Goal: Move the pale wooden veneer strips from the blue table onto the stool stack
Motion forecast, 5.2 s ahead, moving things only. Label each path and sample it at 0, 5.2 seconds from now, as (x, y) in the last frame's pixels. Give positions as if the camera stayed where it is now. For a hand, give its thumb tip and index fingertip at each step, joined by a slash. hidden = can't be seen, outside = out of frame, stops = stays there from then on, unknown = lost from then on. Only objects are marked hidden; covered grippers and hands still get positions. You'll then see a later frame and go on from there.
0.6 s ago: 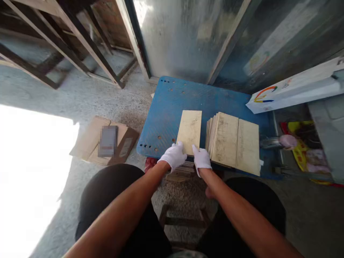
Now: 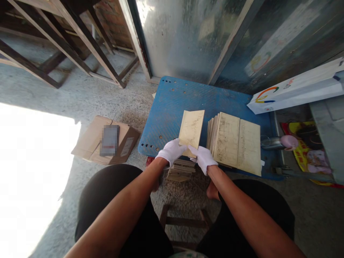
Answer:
pale wooden veneer strip: (191, 132) (180, 180)
left hand: (186, 146)/(184, 146) (187, 163)/(182, 149)

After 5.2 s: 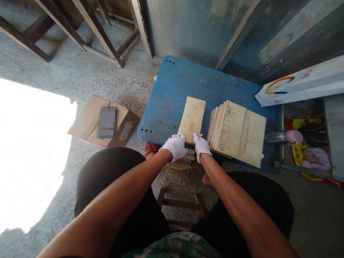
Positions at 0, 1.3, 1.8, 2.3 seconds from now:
pale wooden veneer strip: (192, 120) (181, 135) (192, 162) (194, 174)
left hand: (187, 151)/(182, 136) (173, 111)/(177, 114) (199, 157)/(196, 158) (200, 180)/(198, 176)
right hand: (195, 133)/(195, 137) (195, 163)/(195, 163) (226, 161)/(226, 148) (209, 178)/(216, 176)

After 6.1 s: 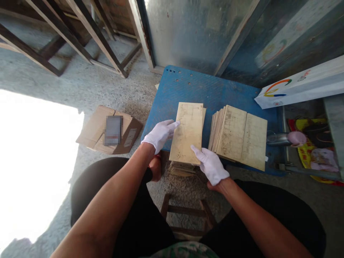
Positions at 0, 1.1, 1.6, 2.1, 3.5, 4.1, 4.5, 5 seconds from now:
pale wooden veneer strip: (187, 133) (202, 168) (190, 185) (177, 183) (183, 174) stops
left hand: (182, 125)/(183, 126) (205, 169)/(203, 165) (184, 186)/(195, 180) (171, 178)/(186, 175) (184, 148)/(184, 139) unknown
right hand: (193, 148)/(192, 154) (217, 168)/(219, 168) (205, 192)/(205, 181) (183, 188)/(183, 177) (197, 144)/(196, 142) unknown

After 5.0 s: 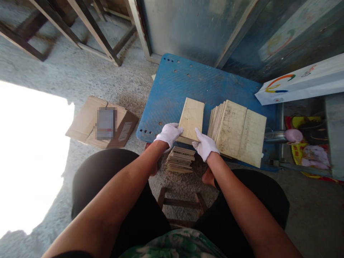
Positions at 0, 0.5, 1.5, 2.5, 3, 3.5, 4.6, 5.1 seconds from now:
pale wooden veneer strip: (191, 120) (195, 117) (201, 162) (177, 179) (177, 174) (178, 171) stops
left hand: (183, 131)/(185, 130) (186, 113)/(190, 119) (200, 168)/(197, 165) (168, 179)/(173, 184) (169, 176)/(177, 171) (176, 153)/(179, 148) (184, 141)/(182, 136) (183, 127)/(181, 127)
right hand: (195, 128)/(196, 132) (201, 135)/(198, 134) (224, 163)/(222, 154) (185, 188)/(183, 178) (182, 178)/(181, 173) (197, 159)/(194, 152) (194, 137)/(196, 137) (193, 130)/(193, 134)

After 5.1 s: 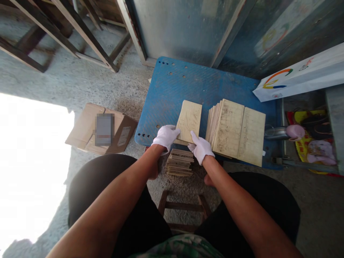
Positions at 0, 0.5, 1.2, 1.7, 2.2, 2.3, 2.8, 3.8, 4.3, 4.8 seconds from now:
pale wooden veneer strip: (189, 122) (186, 125) (199, 162) (202, 191) (175, 189) (175, 187) (174, 180) (178, 175) stops
left hand: (180, 129)/(178, 129) (178, 121)/(181, 124) (196, 168)/(198, 162) (196, 199)/(201, 194) (171, 185)/(182, 176) (171, 184)/(181, 174) (171, 177)/(179, 171) (181, 146)/(181, 140) unknown
right hand: (191, 131)/(191, 136) (190, 142)/(190, 142) (236, 161)/(233, 149) (230, 200)/(230, 192) (185, 195)/(182, 184) (184, 192)/(181, 183) (179, 186)/(178, 178) (193, 141)/(194, 138) unknown

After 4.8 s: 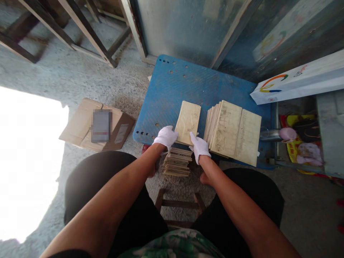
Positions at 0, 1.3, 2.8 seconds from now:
pale wooden veneer strip: (188, 123) (191, 137) hidden
left hand: (178, 134)/(177, 131) (193, 136)/(191, 132) (171, 175)/(176, 165)
right hand: (191, 132)/(188, 135) (197, 150)/(198, 149) unknown

